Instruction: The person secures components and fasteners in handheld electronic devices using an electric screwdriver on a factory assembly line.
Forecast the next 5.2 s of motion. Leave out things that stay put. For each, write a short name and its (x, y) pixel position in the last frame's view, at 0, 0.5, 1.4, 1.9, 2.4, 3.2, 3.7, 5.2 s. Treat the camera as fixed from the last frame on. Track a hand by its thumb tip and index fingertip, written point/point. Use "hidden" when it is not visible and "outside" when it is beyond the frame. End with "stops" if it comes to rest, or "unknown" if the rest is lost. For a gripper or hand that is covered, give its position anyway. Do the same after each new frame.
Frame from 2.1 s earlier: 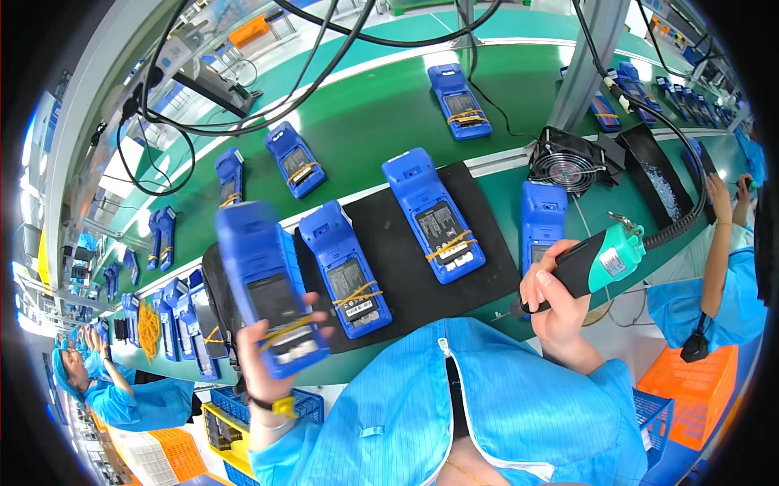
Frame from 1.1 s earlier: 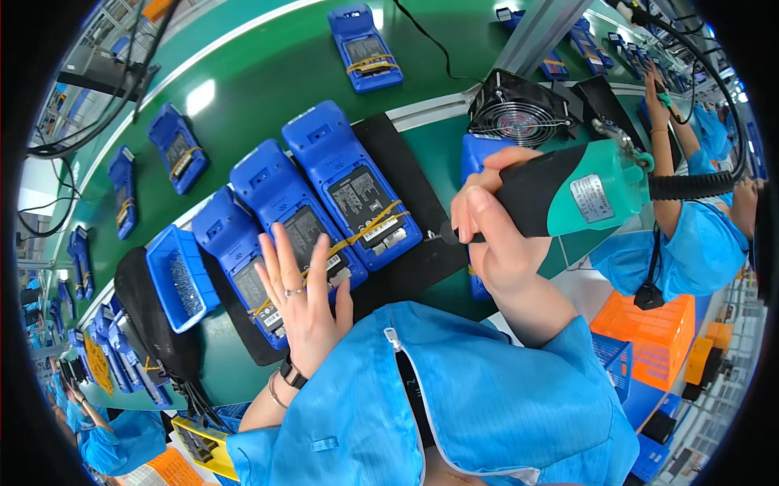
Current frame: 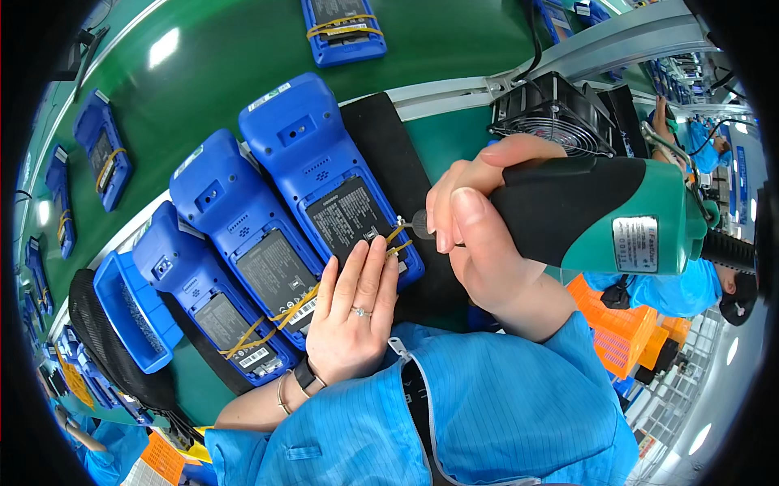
green and black electric screwdriver: (587, 215) (581, 241) (598, 283) (578, 317) (627, 304) (500, 310) (497, 324) (514, 364)
right hand: (456, 194)/(475, 150) (431, 206)/(448, 206) (500, 257)/(524, 219) (457, 277)/(483, 274) (529, 277)/(560, 248) (345, 270)/(342, 222) (345, 265)/(335, 246) (398, 341)/(429, 301)

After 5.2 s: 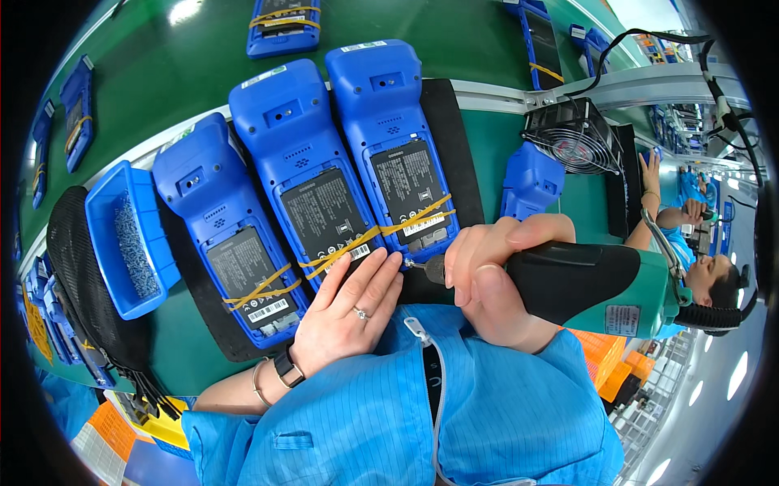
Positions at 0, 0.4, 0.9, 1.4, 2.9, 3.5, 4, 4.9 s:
green and black electric screwdriver: (578, 287) (577, 306) (576, 279) (627, 299) (557, 247) (526, 229) (529, 215) (517, 209)
left hand: (378, 312)/(395, 278) (378, 312)/(395, 277) (375, 309)/(393, 276) (412, 309)/(421, 267) (405, 305)/(408, 281) (390, 294)/(408, 271) (395, 283)/(418, 263) (384, 282)/(405, 264)
right hand: (468, 278)/(514, 231) (459, 292)/(497, 265) (465, 261)/(499, 246) (536, 302)/(567, 248) (495, 275)/(493, 200) (481, 249)/(480, 199) (491, 227)/(489, 191) unknown

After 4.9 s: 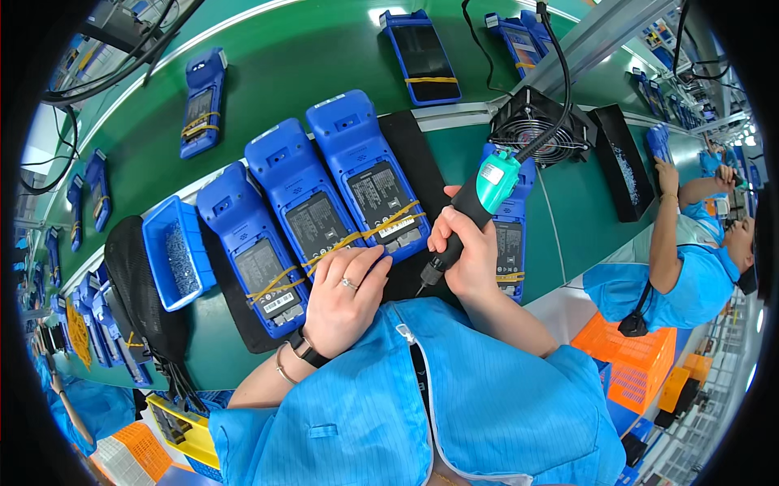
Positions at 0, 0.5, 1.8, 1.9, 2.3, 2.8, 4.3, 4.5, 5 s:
green and black electric screwdriver: (482, 202) (477, 202) (461, 211) (457, 212) (472, 207) (466, 213) (553, 155) (552, 158) (545, 166)
blue handheld terminal with rubber band: (368, 176) (368, 176) (329, 111) (294, 87) (275, 79) (277, 60) stops
blue handheld terminal with rubber band: (420, 58) (420, 58) (420, 58) (420, 58) (420, 58) (384, 67) (391, 144) stops
left hand: (377, 282)/(387, 262) (363, 293)/(374, 273) (291, 97)/(272, 62) (265, 77)/(249, 53) (275, 51)/(254, 29) (383, 64)/(348, 21) (405, 262)/(416, 227) unknown

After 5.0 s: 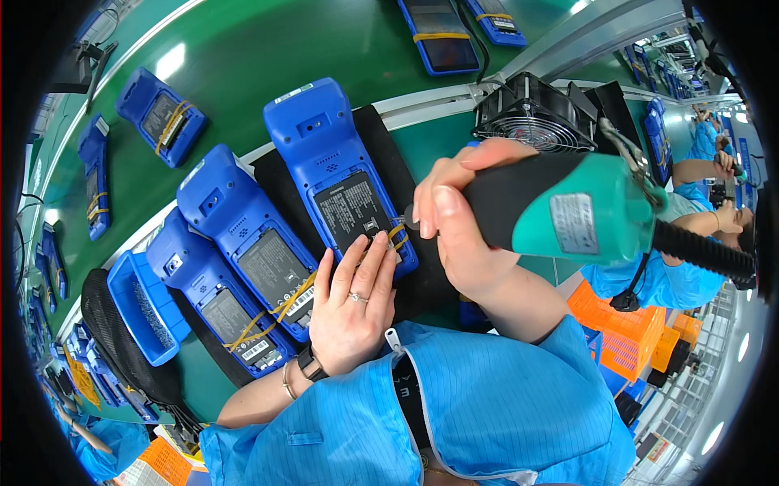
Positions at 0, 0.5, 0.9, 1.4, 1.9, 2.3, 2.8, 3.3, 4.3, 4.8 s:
green and black electric screwdriver: (554, 209) (567, 214) (577, 220) (567, 215) (563, 209) (568, 205) (554, 191) (523, 174) (579, 220) (575, 218)
right hand: (438, 190)/(457, 150) (456, 195)/(481, 168) (481, 220)/(502, 168) (452, 229)/(475, 190) (454, 233)/(475, 189) (465, 234)/(482, 186) (457, 227)/(470, 182) (434, 216)/(440, 173) (485, 229)/(506, 177) (478, 233)/(499, 182)

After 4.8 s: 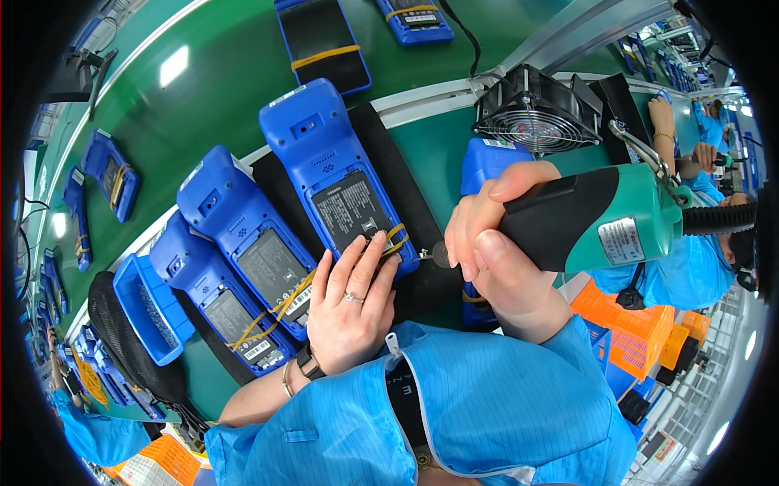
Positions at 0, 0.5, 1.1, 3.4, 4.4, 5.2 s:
green and black electric screwdriver: (578, 220) (562, 227) (547, 273) (566, 210) (587, 289) (574, 280)
right hand: (473, 237)/(496, 181) (444, 247)/(469, 196) (426, 273)/(444, 243) (460, 230)/(474, 176) (479, 290)/(524, 231) (458, 273)/(487, 224)

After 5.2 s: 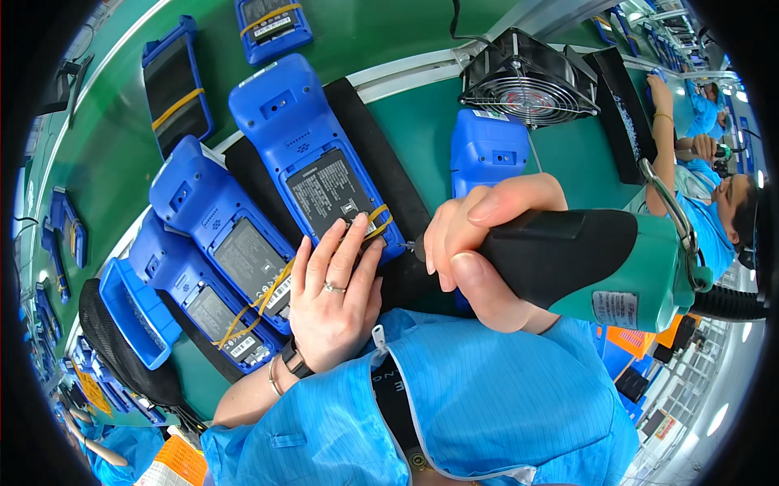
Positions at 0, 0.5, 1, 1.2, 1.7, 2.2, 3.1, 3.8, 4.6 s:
green and black electric screwdriver: (578, 265) (556, 291) (556, 272) (574, 263) (597, 306) (551, 285) (545, 275) (472, 348) (416, 392)
left hand: (363, 282)/(374, 243) (363, 280)/(373, 244) (365, 279)/(374, 241) (365, 280)/(375, 243) (366, 280)/(376, 243) (349, 285)/(350, 246) (345, 287)/(333, 236) (339, 290)/(330, 244) (343, 285)/(326, 245)
right hand: (446, 258)/(478, 203) (415, 272)/(432, 249) (421, 247)/(445, 225) (442, 242)/(466, 224) (474, 296)/(516, 233) (414, 277)/(433, 229) (411, 282)/(431, 217) (344, 321)/(344, 277) (318, 340)/(303, 346)

